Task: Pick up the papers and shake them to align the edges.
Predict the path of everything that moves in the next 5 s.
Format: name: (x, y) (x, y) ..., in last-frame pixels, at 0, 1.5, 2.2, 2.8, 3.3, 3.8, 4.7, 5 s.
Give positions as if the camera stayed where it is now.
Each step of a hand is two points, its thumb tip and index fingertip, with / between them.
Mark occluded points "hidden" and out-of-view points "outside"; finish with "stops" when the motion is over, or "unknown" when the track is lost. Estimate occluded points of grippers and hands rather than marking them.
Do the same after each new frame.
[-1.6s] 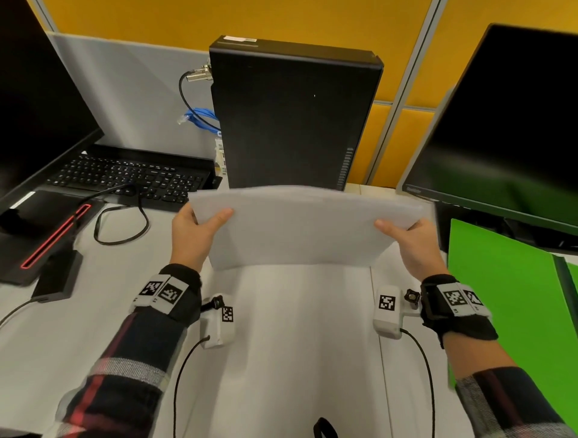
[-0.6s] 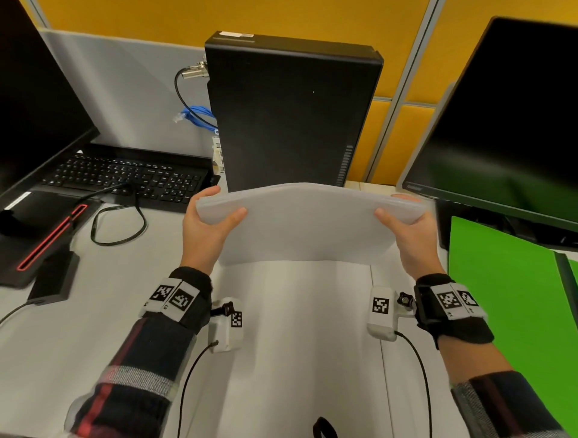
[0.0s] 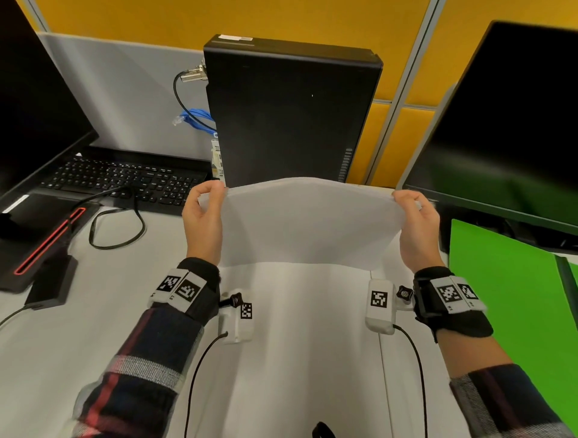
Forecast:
stack of white papers: (309, 223) (298, 238) (294, 183) (274, 161) (310, 198) (319, 208) stops
left hand: (221, 183)/(221, 181) (234, 238)/(224, 223) (223, 218)/(223, 214) (244, 192)/(230, 170) (259, 187)/(266, 172) (262, 143)/(273, 109) (286, 161)/(272, 144) (271, 155)/(261, 114)
right hand: (400, 191)/(396, 194) (363, 241)/(373, 224) (369, 214)/(375, 204) (364, 218)/(362, 212) (371, 188)/(372, 163) (382, 152)/(385, 133) (382, 154)/(381, 132) (359, 183)/(381, 147)

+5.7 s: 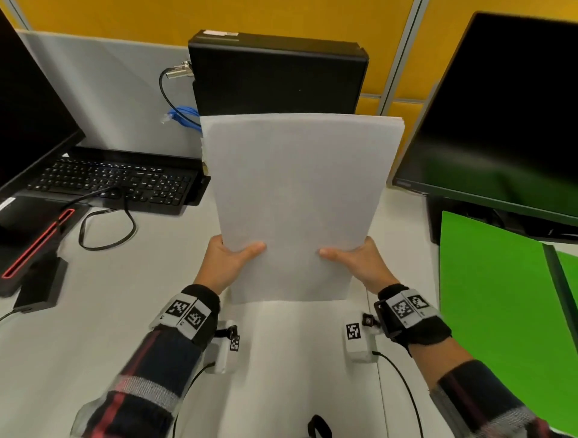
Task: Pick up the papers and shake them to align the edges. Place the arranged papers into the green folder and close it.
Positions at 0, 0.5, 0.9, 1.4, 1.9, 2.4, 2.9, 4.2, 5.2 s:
stack of white papers: (298, 206) (300, 207) (297, 199) (323, 204) (428, 221) (577, 267) outside (438, 314) (439, 339)
green folder: (513, 303) (513, 303) (513, 303) (513, 303) (513, 303) (513, 303) outside (380, 334) (362, 327)
left hand: (263, 240)/(258, 227) (264, 251)/(257, 238) (264, 254)/(256, 241) (288, 244)/(279, 232) (388, 252)/(376, 240) (441, 312)/(428, 306) (459, 330)/(422, 306) (346, 316)/(334, 291) (380, 341)/(377, 316)
right hand: (320, 251)/(325, 231) (317, 260)/(325, 238) (316, 259)/(321, 244) (348, 251)/(351, 244) (463, 256)/(453, 251) outside outside (483, 334)/(482, 339) (476, 360)/(474, 360)

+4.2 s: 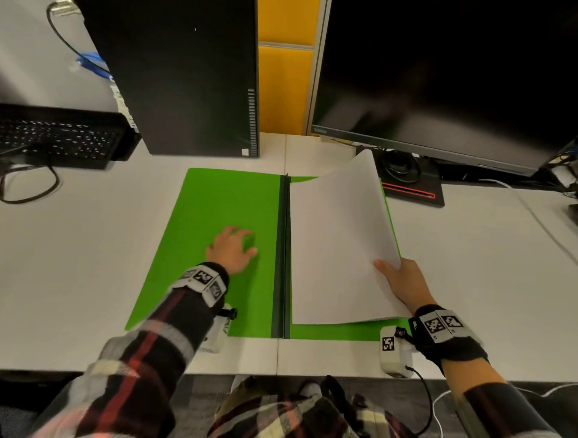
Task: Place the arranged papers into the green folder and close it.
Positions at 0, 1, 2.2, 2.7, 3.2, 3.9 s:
stack of white papers: (341, 246) (329, 263) (329, 267) (329, 269) (330, 272) (365, 274)
green folder: (266, 255) (263, 256) (263, 256) (263, 256) (263, 256) (264, 273)
left hand: (256, 250)/(250, 231) (285, 270)/(288, 251) (285, 274)/(285, 250) (280, 274)/(284, 248) (282, 276)/(284, 245) (189, 258)/(155, 248)
right hand: (376, 259)/(380, 266) (367, 281)/(372, 284) (381, 287)/(385, 280) (394, 289)/(395, 298) (382, 285)/(388, 264) (284, 274)/(284, 232)

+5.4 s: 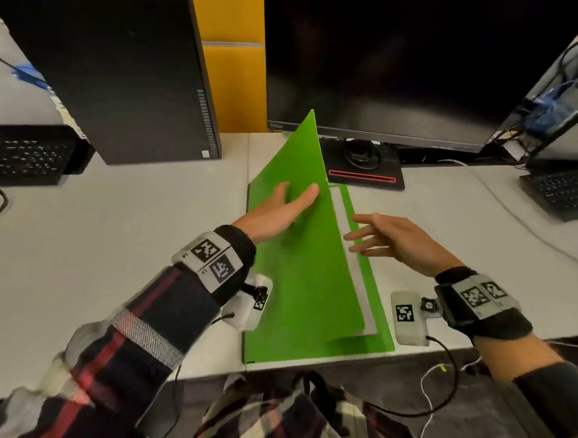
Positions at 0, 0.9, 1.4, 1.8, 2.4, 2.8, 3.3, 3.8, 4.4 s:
green folder: (303, 257) (311, 265) (311, 265) (306, 260) (236, 248) (127, 253) (110, 255) (105, 258) (106, 253)
left hand: (314, 184)/(290, 179) (291, 278)/(266, 242) (285, 276)/(238, 255) (285, 268)/(241, 258) (206, 254)/(176, 252) (87, 263)/(51, 258) (69, 260)/(33, 245) (62, 264)/(20, 247) (61, 259)/(25, 243)
right hand: (366, 214)/(348, 219) (354, 280)/(371, 250) (337, 269)/(359, 263) (332, 263)/(348, 252) (267, 246)/(282, 232) (162, 239)/(184, 227) (144, 243)/(163, 244) (135, 251)/(155, 260) (134, 247)/(162, 246)

